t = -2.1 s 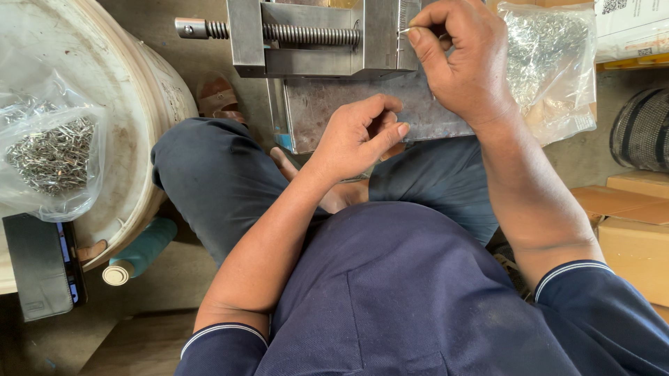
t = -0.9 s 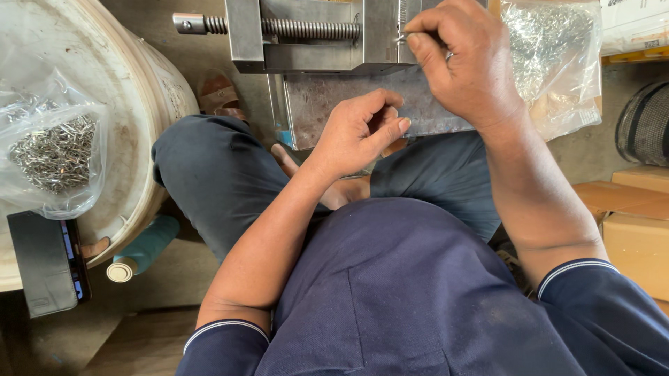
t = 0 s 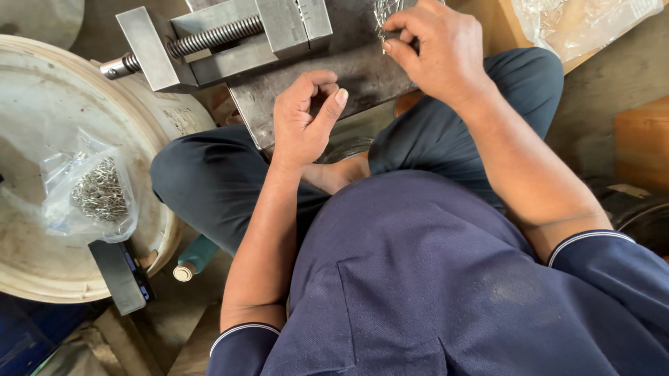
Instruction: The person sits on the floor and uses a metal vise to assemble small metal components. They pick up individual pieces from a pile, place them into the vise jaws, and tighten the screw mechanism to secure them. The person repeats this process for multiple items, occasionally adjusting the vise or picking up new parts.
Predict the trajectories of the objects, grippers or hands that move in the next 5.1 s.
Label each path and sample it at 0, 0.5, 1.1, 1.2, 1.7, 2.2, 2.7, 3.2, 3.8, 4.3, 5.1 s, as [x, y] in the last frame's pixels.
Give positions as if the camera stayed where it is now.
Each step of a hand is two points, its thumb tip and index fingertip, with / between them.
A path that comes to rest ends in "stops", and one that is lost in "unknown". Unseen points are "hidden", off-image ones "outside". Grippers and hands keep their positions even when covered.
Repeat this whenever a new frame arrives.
small bent metal pin: [384, 49] [386, 57] [359, 73] [352, 75] [310, 7] hidden hidden hidden hidden hidden hidden
small bent metal pin: hidden [376, 65] [376, 65] [376, 65] [376, 65] [376, 65] [376, 65] [376, 65] [376, 65] [369, 72] [314, 19]
left hand: [344, 94]/[336, 82] [347, 92]/[337, 78] [353, 84]/[350, 84] [351, 85]/[349, 82] [346, 84]/[341, 73] [344, 85]/[337, 73] stops
right hand: [393, 45]/[394, 32] [389, 49]/[394, 46] [364, 69]/[366, 63] [358, 74]/[362, 68] [323, 0]/outside [366, 11]/[367, 2] [393, 51]/[388, 44] [410, 70]/[404, 70] [386, 60]/[385, 51] [371, 64]/[381, 58] [321, 11]/[333, 9]

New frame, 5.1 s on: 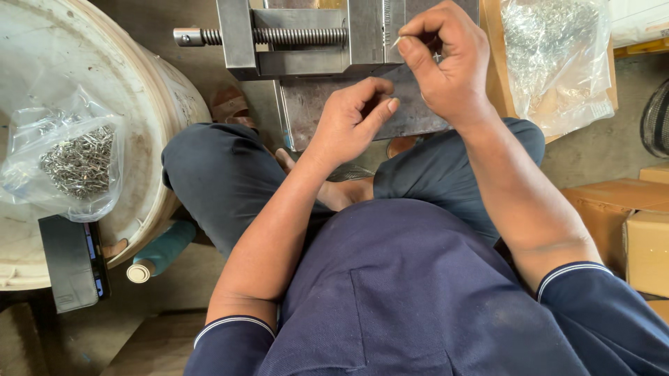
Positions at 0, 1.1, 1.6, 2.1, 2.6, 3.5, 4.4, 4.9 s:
small bent metal pin: hidden hidden hidden [438, 70] [436, 73] [404, 75] [393, 41] hidden
right hand: [403, 37]/[412, 38] [468, 36]/[464, 28] [398, 119]/[414, 64] [453, 79]/[452, 71] [444, 79]/[449, 82] [412, 74]/[419, 70] [407, 39]/[411, 39] [447, 40]/[448, 35]

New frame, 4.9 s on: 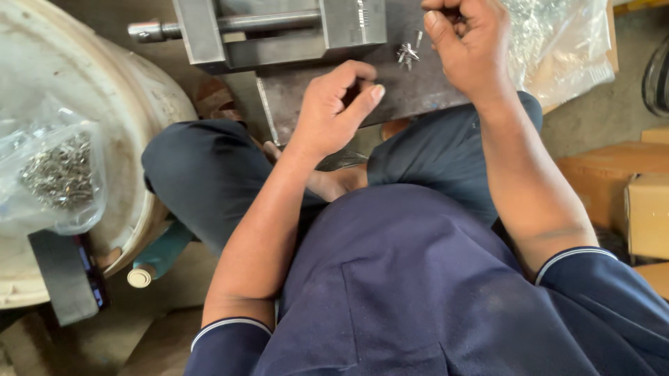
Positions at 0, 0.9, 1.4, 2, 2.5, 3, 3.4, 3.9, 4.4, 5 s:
small bent metal pin: [418, 40] [422, 43] [382, 84] [374, 30] hidden hidden hidden hidden hidden hidden
small bent metal pin: hidden hidden hidden hidden hidden hidden [417, 51] [396, 74] [381, 71] hidden
left hand: [379, 91]/[374, 82] [383, 89]/[376, 84] [382, 92]/[380, 95] [385, 91]/[382, 77] [386, 91]/[382, 77] [380, 92]/[376, 79] [383, 92]/[378, 80] [382, 92]/[377, 67] [376, 84]/[378, 86] [381, 91]/[376, 85]
right hand: [430, 13]/[431, 7] [431, 31]/[434, 30] [388, 84]/[392, 76] [391, 25]/[396, 24] [396, 27]/[394, 24] [434, 52]/[434, 44] [426, 55]/[429, 50] [412, 69]/[411, 73] [389, 68]/[395, 67] [394, 30]/[393, 25]

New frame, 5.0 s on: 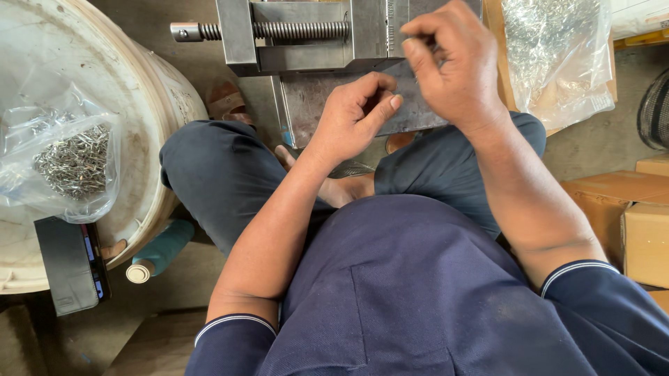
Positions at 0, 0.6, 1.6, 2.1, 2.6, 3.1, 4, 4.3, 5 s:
small bent metal pin: hidden hidden hidden [398, 96] [395, 46] [394, 45] hidden hidden hidden
left hand: [399, 100]/[394, 94] [399, 101]/[390, 105] [403, 112]/[405, 96] [394, 102]/[390, 110] [401, 107]/[395, 97] [402, 107]/[397, 97] [398, 105]/[395, 95] [400, 105]/[395, 96] [382, 98]/[379, 93]
right hand: [415, 44]/[415, 39] [406, 92]/[405, 77] [411, 111]/[418, 109] [404, 96]/[413, 93] [408, 45]/[415, 48] [406, 45]/[414, 48] [444, 68]/[444, 63] [430, 86]/[436, 74] [434, 71]/[441, 71]

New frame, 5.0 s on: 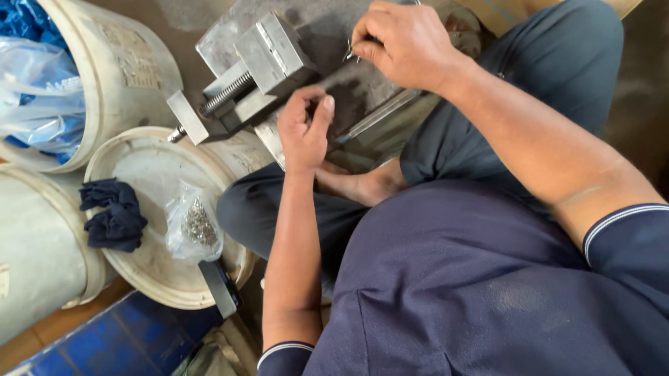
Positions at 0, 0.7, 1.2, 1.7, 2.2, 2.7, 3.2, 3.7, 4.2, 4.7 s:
small bent metal pin: [349, 52] [345, 73] [339, 65] [300, 57] hidden hidden hidden hidden hidden hidden
small bent metal pin: hidden hidden hidden hidden hidden hidden [384, 46] [368, 66] [364, 79] [328, 63]
left hand: [328, 101]/[325, 97] [351, 84]/[346, 76] [358, 86]/[354, 80] [358, 89]/[353, 75] [356, 90]/[353, 76] [354, 92]/[348, 80] [358, 89]/[350, 78] [365, 87]/[360, 75] [362, 91]/[354, 94] [358, 93]/[353, 82]
right hand: [357, 49]/[364, 42] [350, 67]/[351, 53] [347, 56]/[352, 53] [310, 49]/[314, 47] [328, 42]/[318, 40] [395, 33]/[390, 28] [396, 38]/[395, 36] [373, 53]/[382, 51] [374, 76]/[378, 68] [336, 52]/[341, 52]

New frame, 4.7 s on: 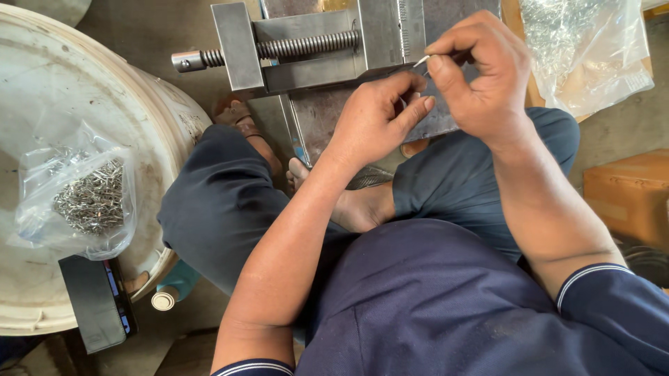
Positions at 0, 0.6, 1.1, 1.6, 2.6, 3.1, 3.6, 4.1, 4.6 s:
small bent metal pin: hidden hidden hidden [431, 61] [428, 75] [429, 70] [431, 67] [429, 78] [430, 79]
left hand: [433, 103]/[422, 90] [432, 106]/[420, 102] [428, 102]/[419, 96] [428, 98]/[421, 88] [433, 106]/[433, 78] [435, 100]/[429, 81] [429, 95]/[427, 87] [432, 92]/[431, 84] [427, 93]/[429, 82]
right hand: [438, 55]/[443, 58] [427, 55]/[427, 47] [462, 68]/[462, 60] [442, 59]/[445, 62] [437, 69]/[444, 70] [440, 69]/[443, 74] [439, 63]/[446, 71] [433, 77]/[440, 76] [435, 76]/[439, 80]

